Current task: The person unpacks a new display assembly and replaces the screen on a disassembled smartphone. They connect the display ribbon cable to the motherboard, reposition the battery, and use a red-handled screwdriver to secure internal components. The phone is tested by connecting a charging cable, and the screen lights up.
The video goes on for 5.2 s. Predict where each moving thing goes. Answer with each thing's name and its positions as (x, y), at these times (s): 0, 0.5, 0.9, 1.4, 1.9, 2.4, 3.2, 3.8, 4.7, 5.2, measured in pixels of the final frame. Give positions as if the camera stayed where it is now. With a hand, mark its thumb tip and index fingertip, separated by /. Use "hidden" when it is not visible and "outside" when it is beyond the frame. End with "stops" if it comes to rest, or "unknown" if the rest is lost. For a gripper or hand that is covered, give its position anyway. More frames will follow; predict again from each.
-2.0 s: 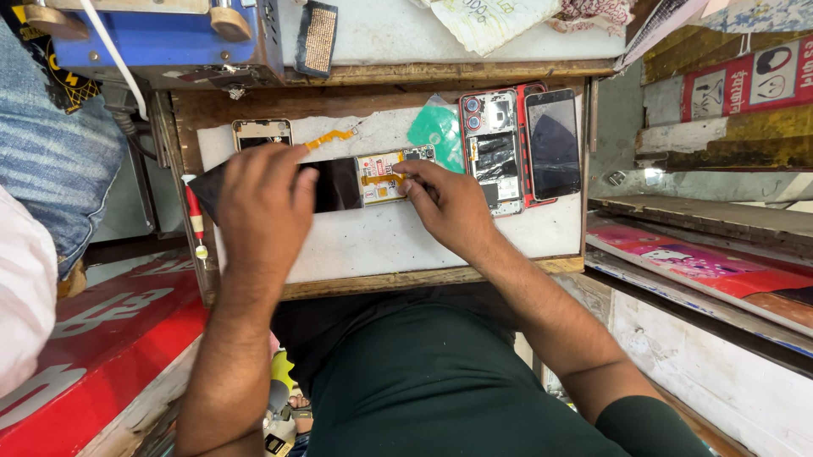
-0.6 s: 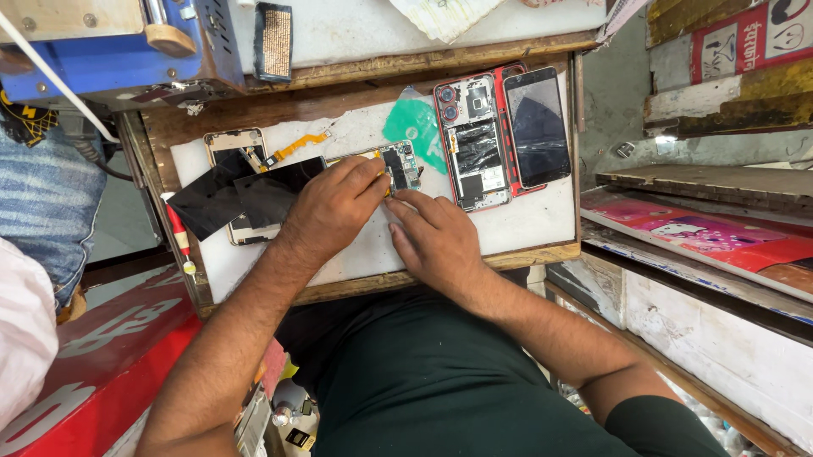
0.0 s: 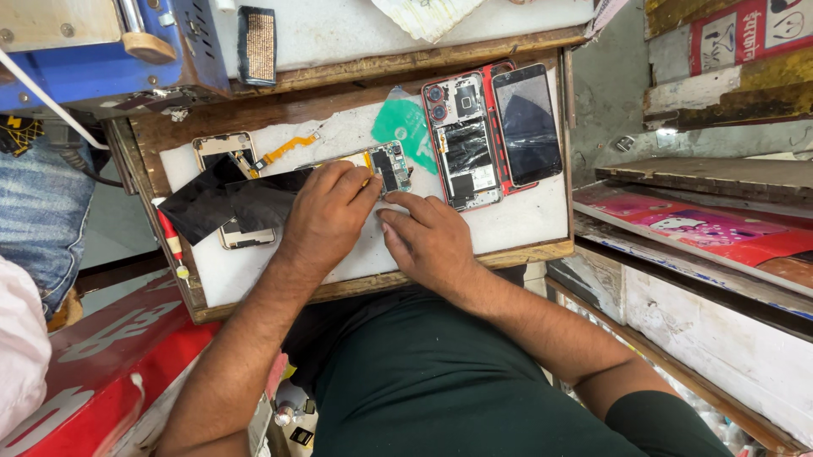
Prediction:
left hand: (369, 200)/(376, 178) (375, 205)/(376, 177) (360, 209)/(382, 188) (354, 210)/(378, 190) (361, 207)/(380, 188) (367, 209)/(379, 185) (363, 212)/(380, 187) (378, 215)/(378, 187) (367, 212)/(382, 190) (368, 210)/(382, 186)

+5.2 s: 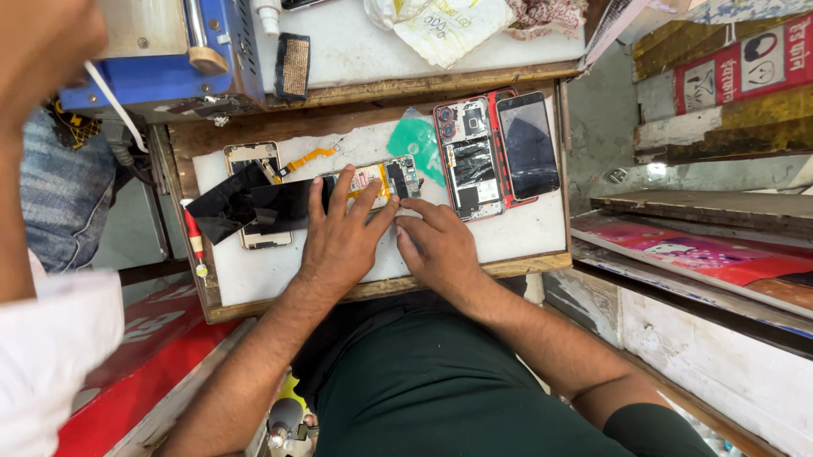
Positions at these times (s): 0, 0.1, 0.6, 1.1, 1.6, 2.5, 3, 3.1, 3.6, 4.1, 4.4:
cracked display with orange ribbon cable: (229, 203) (229, 203) (229, 203) (235, 200) (208, 190) (467, 160) stops
white charging cable: hidden hidden hidden hidden hidden hidden hidden hidden (196, 156) (172, 168) outside
left hand: (379, 222)/(393, 200) (380, 222)/(393, 199) (386, 222)/(393, 198) (250, 235)/(232, 174) (214, 233)/(187, 180) (410, 197)/(413, 148) (259, 249)/(245, 227) (244, 240)/(229, 216) (231, 157)/(206, 151) (110, 115)/(22, 57) (211, 177)/(159, 143)
right hand: (401, 233)/(398, 219) (402, 233)/(398, 218) (403, 232)/(399, 216) (403, 230)/(398, 219) (401, 234)/(397, 222) (420, 352)/(420, 351) outside outside (457, 456)/(424, 450) (449, 447)/(433, 443) (442, 431)/(457, 422)

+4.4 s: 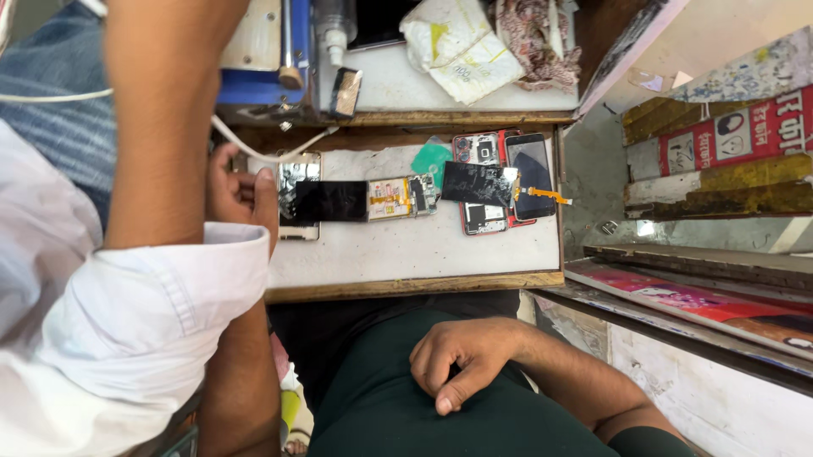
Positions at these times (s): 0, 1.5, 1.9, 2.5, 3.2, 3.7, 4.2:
new black display assembly: (330, 201) (330, 201) (330, 201) (330, 201) (330, 201) (329, 199) (351, 181)
white charging cable: (63, 98) hidden hidden (104, 126) (127, 138) (128, 133) (130, 118)
right hand: (444, 410)/(456, 408) (419, 238)/(415, 214) (418, 245)/(416, 223) (418, 246)/(416, 227) (420, 243)/(418, 227) (351, 234)/(327, 190) (364, 215)/(367, 167)

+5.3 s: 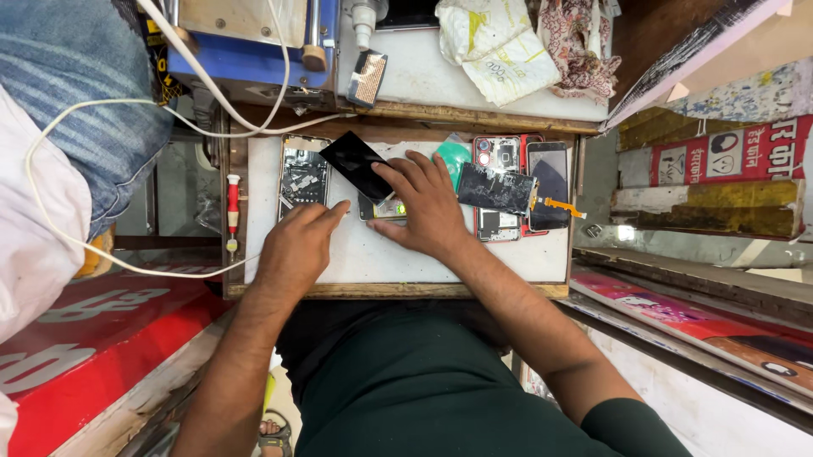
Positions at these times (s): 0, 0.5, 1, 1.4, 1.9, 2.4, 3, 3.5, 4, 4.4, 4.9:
opened smartphone with exposed battery: (396, 203) (399, 215) (403, 214) (403, 213) (400, 217) (397, 219) (395, 215) (400, 203) stops
new black display assembly: (360, 166) (351, 175) (365, 175) (366, 175) (365, 177) (362, 181) (352, 181) (359, 186) (342, 195) stops
white charging cable: (30, 171) (39, 167) (37, 177) (75, 197) (194, 228) (216, 235) (215, 259) (185, 236) stops
left hand: (334, 222)/(349, 201) (348, 220)/(353, 204) (355, 230)/(349, 217) (354, 231)/(348, 218) (352, 229)/(345, 227) (346, 226)/(343, 227) (349, 213)/(343, 219) (346, 187)/(372, 160) (340, 220)/(346, 168) (420, 247)/(423, 205) (412, 245)/(423, 208)
right hand: (374, 224)/(379, 166) (386, 242)/(388, 188) (394, 244)/(409, 185) (394, 244)/(412, 188) (391, 245)/(406, 193) (385, 245)/(398, 196) (381, 237)/(387, 184) (407, 229)/(414, 168) (446, 254)/(448, 232) (440, 232)/(447, 190) (430, 233)/(431, 178)

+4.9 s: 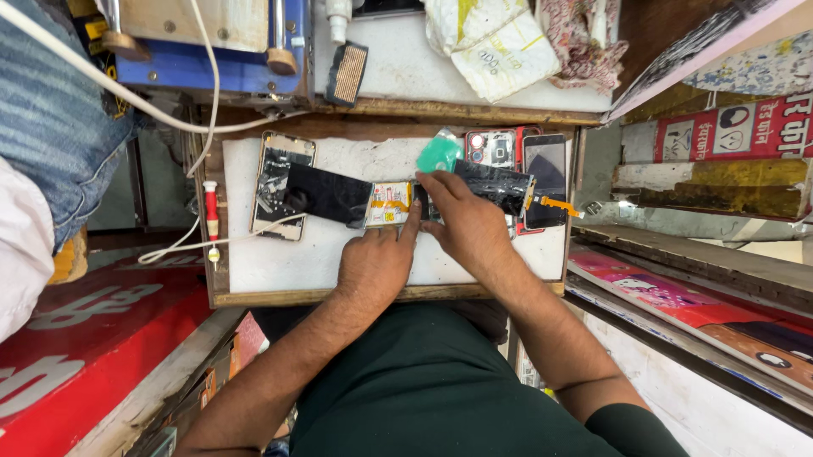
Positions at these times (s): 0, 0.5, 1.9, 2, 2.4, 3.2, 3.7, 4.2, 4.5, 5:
red and white floral cloth: (582, 44) (582, 44) (582, 44) (582, 44) (582, 44) (582, 44) (582, 44) (582, 44) outside (627, 41)
left hand: (404, 242)/(414, 204) (411, 247)/(416, 206) (320, 233)/(314, 175) (321, 235)/(313, 178) (321, 236)/(307, 176) (377, 242)/(373, 210) (400, 272)/(399, 253) (403, 265)/(401, 257) stops
right hand: (422, 230)/(422, 174) (425, 231)/(423, 175) (428, 210)/(434, 175) (427, 209)/(431, 177) (419, 203)/(425, 175) (415, 205)/(420, 178) (418, 205)/(423, 173) (518, 76)/(518, 56) outside outside

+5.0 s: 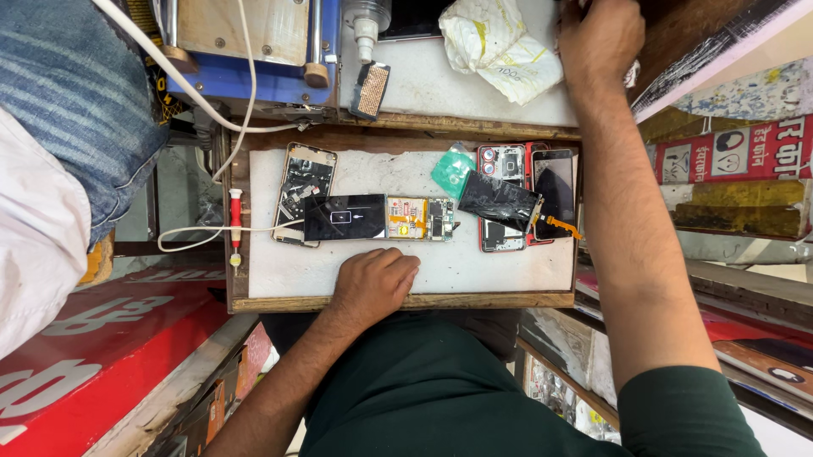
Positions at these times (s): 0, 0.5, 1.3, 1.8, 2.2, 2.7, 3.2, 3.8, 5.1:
opened smartphone with exposed battery: (409, 217) (409, 217) (408, 220) (407, 226) (407, 233) (407, 232) (406, 229) (404, 227) (410, 232)
new black display assembly: (344, 217) (344, 217) (344, 217) (345, 231) (345, 239) stops
red-handled screwdriver: (235, 227) (235, 227) (226, 210) (229, 204) (229, 205) (226, 209) (230, 189) (242, 185) (405, 172)
red and white floral cloth: (629, 66) (596, 73) stops
left hand: (414, 273)/(412, 264) (409, 273)/(409, 263) (243, 186)/(236, 170) (234, 215)/(215, 205) (238, 214)/(218, 201) (241, 205)/(225, 200) (238, 190)/(222, 185) (252, 186)/(242, 179) (418, 190)/(397, 119)
right hand: outside (475, 163)/(480, 134) (440, 240)/(443, 197) (438, 241)/(440, 205) (433, 238)/(437, 219) (434, 234)/(436, 218) stops

